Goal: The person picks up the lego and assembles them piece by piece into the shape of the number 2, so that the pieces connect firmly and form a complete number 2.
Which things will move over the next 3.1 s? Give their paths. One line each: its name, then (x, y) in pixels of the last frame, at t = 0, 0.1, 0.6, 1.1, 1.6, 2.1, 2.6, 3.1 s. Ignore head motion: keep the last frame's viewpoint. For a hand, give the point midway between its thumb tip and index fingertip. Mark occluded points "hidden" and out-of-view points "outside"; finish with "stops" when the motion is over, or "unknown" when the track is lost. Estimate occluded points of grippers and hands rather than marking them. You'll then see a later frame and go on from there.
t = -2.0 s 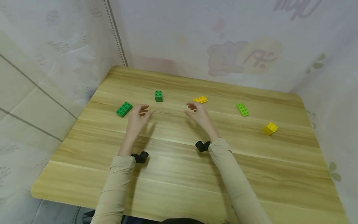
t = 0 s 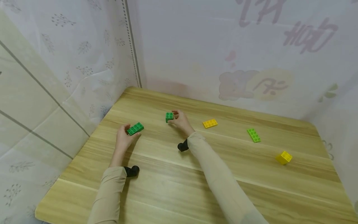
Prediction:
long dark green brick: (135, 129) (135, 129) (137, 128) (136, 128) (146, 121) (174, 113) (199, 112) (214, 114)
square dark green brick: (169, 117) (170, 117) (170, 117) (169, 118) (186, 110) (209, 112) (232, 118) (241, 120)
left hand: (128, 129) (129, 129) (129, 131) (129, 130) (138, 123) (166, 112) (190, 111) (204, 113)
right hand: (165, 116) (165, 116) (164, 118) (164, 118) (180, 111) (203, 112) (227, 117) (236, 119)

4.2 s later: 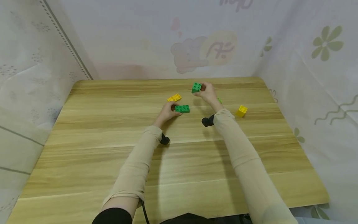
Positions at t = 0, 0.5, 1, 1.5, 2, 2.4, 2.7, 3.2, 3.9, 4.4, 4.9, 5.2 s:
square dark green brick: (196, 88) (195, 88) (192, 88) (192, 88) (190, 88) (184, 90) (181, 93) (179, 99) (179, 103) stops
right hand: (192, 88) (190, 88) (188, 88) (187, 88) (185, 88) (179, 91) (176, 95) (173, 100) (173, 105) stops

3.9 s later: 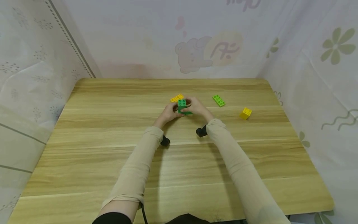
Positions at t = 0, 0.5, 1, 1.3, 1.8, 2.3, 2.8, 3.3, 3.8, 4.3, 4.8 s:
left hand: (179, 111) (179, 111) (179, 111) (178, 112) (179, 112) (178, 112) (177, 111) (178, 111) (169, 100) (170, 100) (172, 101)

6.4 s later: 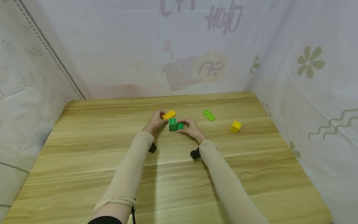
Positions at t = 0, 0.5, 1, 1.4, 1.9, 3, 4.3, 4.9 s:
flat yellow lego plate: (169, 114) (162, 101) (161, 100) (165, 97) (170, 95) (177, 98) (178, 116) (177, 118)
left hand: (162, 117) (155, 103) (153, 102) (157, 100) (162, 97) (169, 100) (171, 118) (169, 120)

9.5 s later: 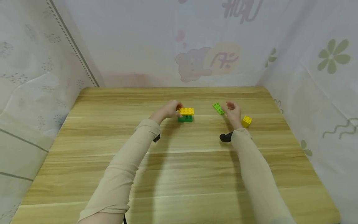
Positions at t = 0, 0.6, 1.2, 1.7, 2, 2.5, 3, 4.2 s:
flat lime green lego plate: (219, 109) (219, 109) (219, 109) (221, 108) (226, 94) (228, 92) (222, 105) (220, 109)
right hand: (221, 104) (217, 110) (216, 110) (218, 108) (224, 96) (226, 94) (219, 107) (237, 105)

